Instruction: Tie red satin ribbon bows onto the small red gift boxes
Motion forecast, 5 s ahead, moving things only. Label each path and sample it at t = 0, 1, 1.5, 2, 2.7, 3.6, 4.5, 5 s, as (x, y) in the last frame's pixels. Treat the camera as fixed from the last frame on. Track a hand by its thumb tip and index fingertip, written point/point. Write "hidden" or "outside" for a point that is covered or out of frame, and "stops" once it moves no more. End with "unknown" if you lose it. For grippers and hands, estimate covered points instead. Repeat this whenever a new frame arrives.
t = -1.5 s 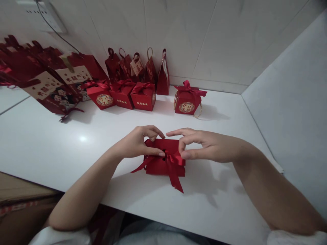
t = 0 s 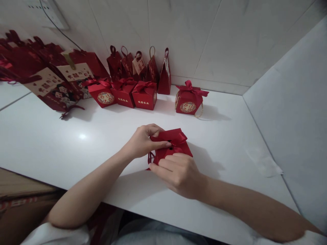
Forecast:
left hand: (170, 144)/(149, 140) (170, 144)/(168, 142) (170, 143)/(166, 144) (170, 143)/(166, 143) (158, 135)/(145, 139) (158, 144)/(146, 150) (157, 144)/(144, 149) (153, 146)/(142, 150)
right hand: (157, 167)/(156, 171) (182, 154)/(208, 170) (183, 164)/(196, 175) (197, 167)/(210, 174) (174, 135)/(186, 144) (178, 135)/(188, 146) (178, 139)/(190, 148) (177, 141)/(190, 148)

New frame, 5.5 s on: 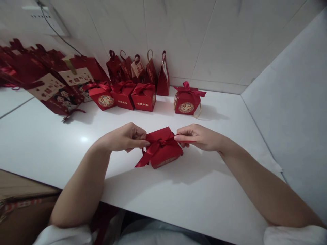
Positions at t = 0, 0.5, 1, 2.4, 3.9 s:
small red gift box with satin bow and cord handles: (163, 147) (165, 139) (166, 137) (163, 141) (166, 152)
left hand: (149, 145)/(140, 149) (156, 135)/(147, 141) (157, 125)/(150, 133) (166, 136)/(160, 124) (146, 153)/(153, 125)
right hand: (174, 138)/(188, 145) (161, 174)/(156, 162) (162, 165)/(149, 158) (181, 123)/(178, 126) (188, 163)/(183, 119)

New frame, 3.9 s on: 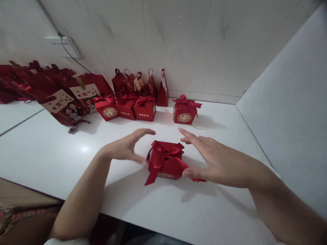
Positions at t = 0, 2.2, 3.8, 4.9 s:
small red gift box with satin bow and cord handles: (166, 160) (169, 127) (162, 126) (163, 126)
left hand: (148, 161)/(155, 135) (156, 124)/(163, 122) (148, 126)/(160, 128) (150, 127)/(160, 123)
right hand: (187, 170)/(181, 129) (180, 127)/(176, 123) (176, 128)/(173, 122) (179, 131)/(174, 118)

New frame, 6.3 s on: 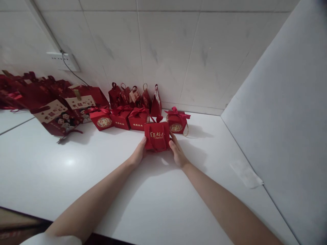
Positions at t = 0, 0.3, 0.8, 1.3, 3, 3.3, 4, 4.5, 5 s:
left hand: (145, 136)/(158, 136) (145, 136)/(158, 137) (145, 136)/(159, 137) (149, 139)/(150, 131) (141, 134)/(160, 147) (145, 137)/(166, 150) stops

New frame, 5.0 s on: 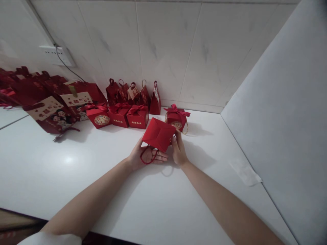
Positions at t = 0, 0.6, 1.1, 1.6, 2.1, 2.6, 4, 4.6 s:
small red gift box with satin bow and cord handles: (158, 135) (159, 135) (159, 135) (159, 135) (161, 138) (158, 133) (152, 149) (156, 152)
left hand: (146, 135)/(166, 149) (146, 136)/(162, 151) (146, 135)/(162, 150) (147, 136)/(164, 149) (153, 143)/(157, 155) (145, 136)/(157, 133) (146, 139)/(149, 145) (143, 143)/(141, 150)
right hand: (173, 137)/(172, 126) (174, 137)/(172, 126) (174, 137)/(172, 127) (174, 137)/(173, 126) (176, 138)/(177, 124) (174, 137)/(168, 129) (163, 141)/(159, 137) (186, 132)/(186, 129)

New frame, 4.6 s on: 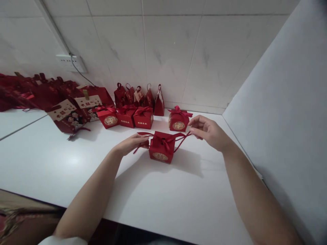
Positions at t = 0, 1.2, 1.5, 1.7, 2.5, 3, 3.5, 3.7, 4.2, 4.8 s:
small red gift box with satin bow and cord handles: (162, 148) (165, 148) (166, 147) (166, 146) (162, 150) (162, 150) (162, 150) (162, 152) (156, 155) (157, 159)
left hand: (150, 140)/(148, 147) (140, 127)/(137, 127) (157, 146)/(157, 135) (153, 137)/(150, 124) (156, 142)/(160, 142) (159, 143)/(158, 144) (164, 143)/(158, 144) (162, 144)/(158, 142) (151, 132)/(148, 136) (171, 158)/(155, 142)
right hand: (190, 129)/(189, 126) (198, 150)/(196, 144) (180, 136)/(176, 131) (179, 135)/(176, 129) (179, 125)/(177, 122) (171, 155)/(169, 151) (177, 163)/(172, 165) (175, 166)/(177, 168) (175, 152)/(179, 161) (189, 154)/(187, 153)

